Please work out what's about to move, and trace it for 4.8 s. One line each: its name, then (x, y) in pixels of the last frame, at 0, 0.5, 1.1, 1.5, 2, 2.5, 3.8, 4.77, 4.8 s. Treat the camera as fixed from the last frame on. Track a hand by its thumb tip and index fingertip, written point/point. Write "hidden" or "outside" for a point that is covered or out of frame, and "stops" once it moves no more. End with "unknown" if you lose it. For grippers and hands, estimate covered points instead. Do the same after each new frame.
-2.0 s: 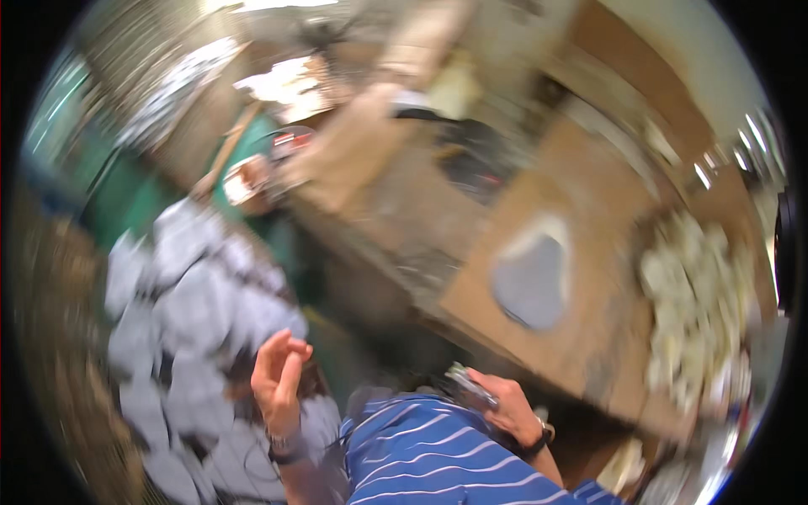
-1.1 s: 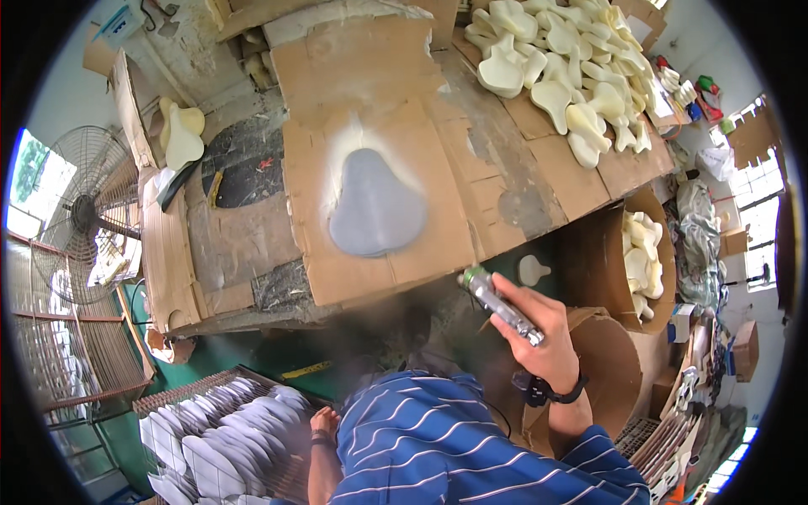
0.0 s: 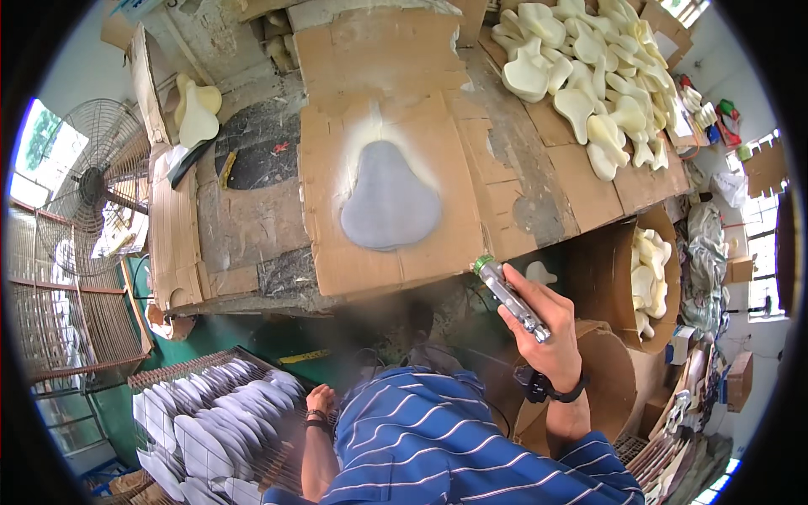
silver spray gun with green collar: (511, 299) (536, 316) (505, 324) (529, 323) (535, 345) (563, 340) (474, 304) (350, 443) (348, 444)
gray saddle cover: (389, 199) (389, 199) (389, 199) (389, 199) (389, 199) (389, 199) (272, 237) outside outside
left hand: (326, 386)/(326, 382) (327, 379)/(326, 376) (325, 381)/(325, 378) (326, 377)/(327, 375) (327, 372)/(327, 369) (336, 278)/(332, 270) (223, 319)/(235, 313) outside outside
right hand: (508, 318)/(507, 267) (530, 328)/(534, 291) (505, 337)/(502, 295) (523, 337)/(525, 295) (533, 359)/(532, 321) (554, 355)/(563, 317) (490, 320)/(464, 289) (350, 445)/(341, 441) (348, 448)/(340, 444)

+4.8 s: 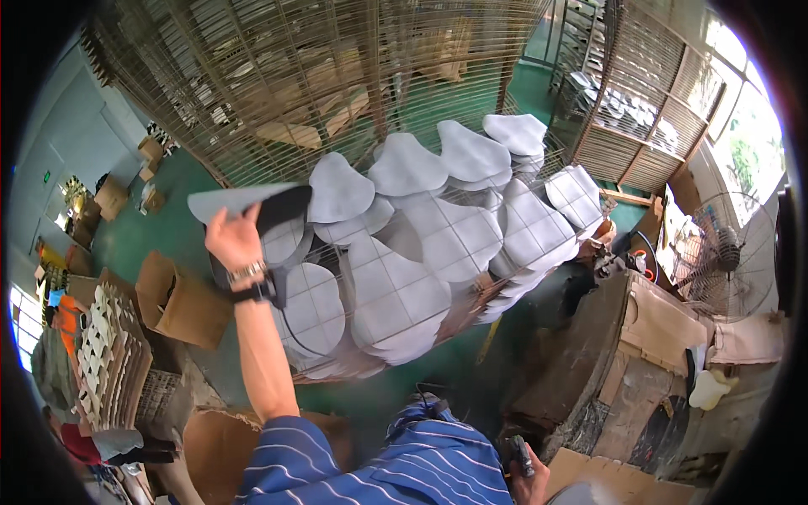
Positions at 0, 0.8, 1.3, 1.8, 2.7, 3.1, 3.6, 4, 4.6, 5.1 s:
silver spray gun with green collar: (520, 456) (514, 445) (516, 457) (506, 504) outside outside outside outside outside outside
gray saddle cover: (249, 206) (269, 222) (292, 239) stops
left hand: (220, 210)/(219, 194) (277, 239)/(242, 251) (332, 220)/(302, 206) (527, 391)/(537, 383) (512, 386)/(513, 382) (505, 384)/(505, 382) (507, 385)/(506, 381) (508, 386)/(507, 382) (515, 392)/(514, 388) (504, 388)/(504, 385)
right hand: (521, 457)/(520, 443) (504, 450)/(519, 432) (505, 462)/(521, 444) outside/(520, 503) outside outside outside outside outside outside

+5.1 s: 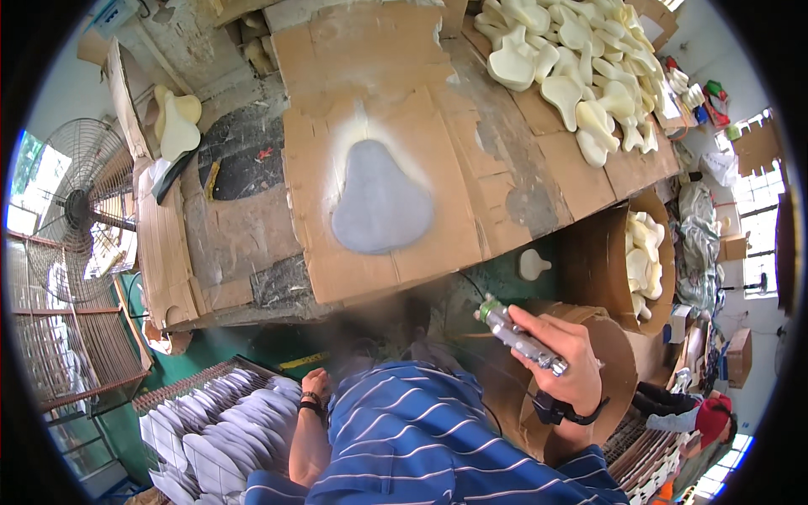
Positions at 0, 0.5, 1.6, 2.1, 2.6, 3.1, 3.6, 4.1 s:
silver spray gun with green collar: (521, 337) (552, 331) (558, 328) (526, 311) (468, 298) (393, 320) (347, 356) (354, 346)
gray saddle cover: (379, 202) (379, 202) (379, 202) (379, 192) (307, 242) outside outside outside
left hand: (324, 371)/(323, 367) (322, 361)/(320, 357) (344, 248)/(334, 239) (344, 214)/(343, 209) (268, 305)/(262, 293) outside outside outside
right hand: (534, 353)/(518, 307) (546, 344)/(553, 308) (549, 344)/(561, 304) (531, 331)/(532, 296) (480, 314)/(467, 288) (403, 326)/(384, 324) (361, 357)/(338, 360) (367, 347)/(344, 345)

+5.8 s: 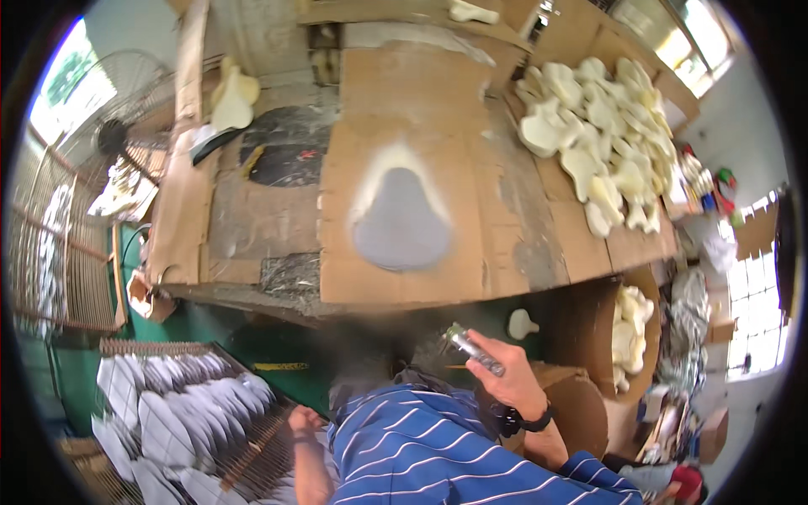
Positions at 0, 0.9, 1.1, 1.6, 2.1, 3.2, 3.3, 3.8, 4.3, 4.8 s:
silver spray gun with green collar: (473, 351) (514, 337) (524, 342) (503, 329) (525, 330) (522, 354) (531, 346) (550, 345) (549, 352) (552, 365)
left hand: (304, 407)/(306, 409) (301, 400)/(303, 395) (299, 390)/(300, 385) (301, 374)/(299, 370) (303, 381)/(300, 377) (306, 375)/(304, 371) (306, 369)/(305, 365) (310, 364)/(309, 361) (314, 327)/(313, 322) (362, 258)/(355, 250)
right hand: (471, 364)/(473, 333) (509, 349)/(515, 312) (519, 356)/(524, 319) (496, 344)/(503, 302) (519, 342)/(526, 308) (517, 373)/(520, 326) (525, 364)/(533, 317) (546, 362)/(550, 317) (538, 372)/(546, 334) (543, 378)/(554, 344)

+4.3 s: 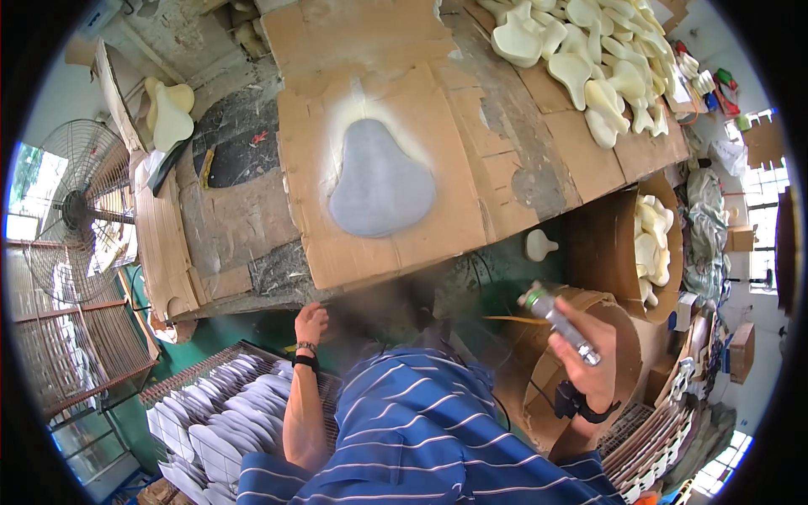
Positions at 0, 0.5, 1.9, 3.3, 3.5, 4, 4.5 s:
silver spray gun with green collar: (562, 326) (566, 337) (402, 350) (373, 387) (404, 375) (526, 374) (533, 352)
gray saddle cover: (379, 183) (379, 183) (224, 495) outside outside hidden hidden
left hand: (320, 310)/(319, 304) (346, 228)/(336, 221) (247, 490)/(218, 477) (293, 498)/(281, 504) (284, 415)/(273, 407) (347, 398)/(350, 396) (319, 367)/(318, 361)
right hand: (551, 348)/(556, 306) (558, 351)/(567, 312) (411, 355)/(379, 347) (384, 390)/(351, 385) (415, 380)/(381, 366) (517, 386)/(523, 352) (525, 366)/(535, 327)

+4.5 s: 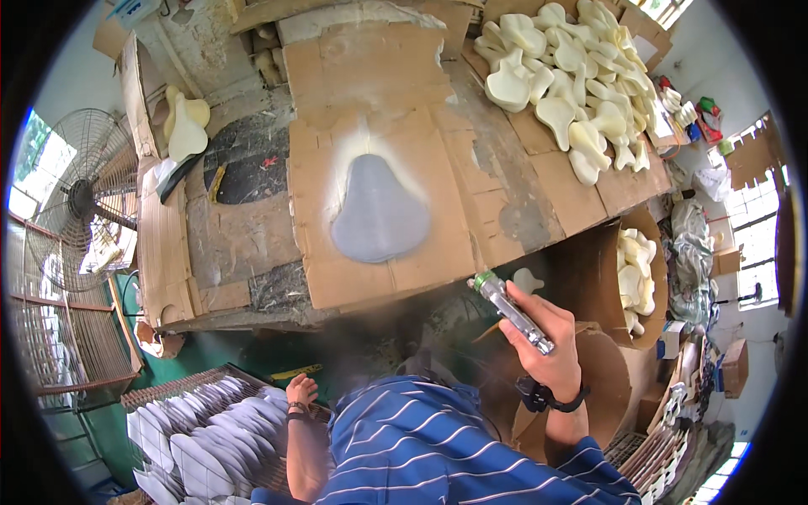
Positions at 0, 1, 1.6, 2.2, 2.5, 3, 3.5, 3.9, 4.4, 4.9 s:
silver spray gun with green collar: (513, 312) (519, 297) (525, 330) (543, 334) (546, 343) (555, 351) (549, 353) (525, 344) (455, 346) (372, 352)
gray saddle cover: (377, 212) (377, 212) (377, 212) (377, 212) (377, 212) (377, 212) (383, 211) (374, 180) (220, 295) outside
left hand: (306, 380)/(305, 375) (318, 386)/(316, 382) (319, 386)/(318, 381) (323, 386)/(321, 380) (323, 378)/(321, 372) (328, 309)/(328, 308) (345, 252)/(336, 240) (343, 191)/(343, 184) (230, 324)/(223, 314) outside/(201, 498)
right hand: (507, 329)/(511, 286) (513, 309)/(514, 270) (531, 345)/(521, 304) (537, 351)/(542, 307) (543, 357)/(544, 322) (548, 365)/(554, 332) (542, 365)/(548, 334) (519, 358)/(523, 325) (457, 359)/(444, 332) (383, 358)/(356, 349)

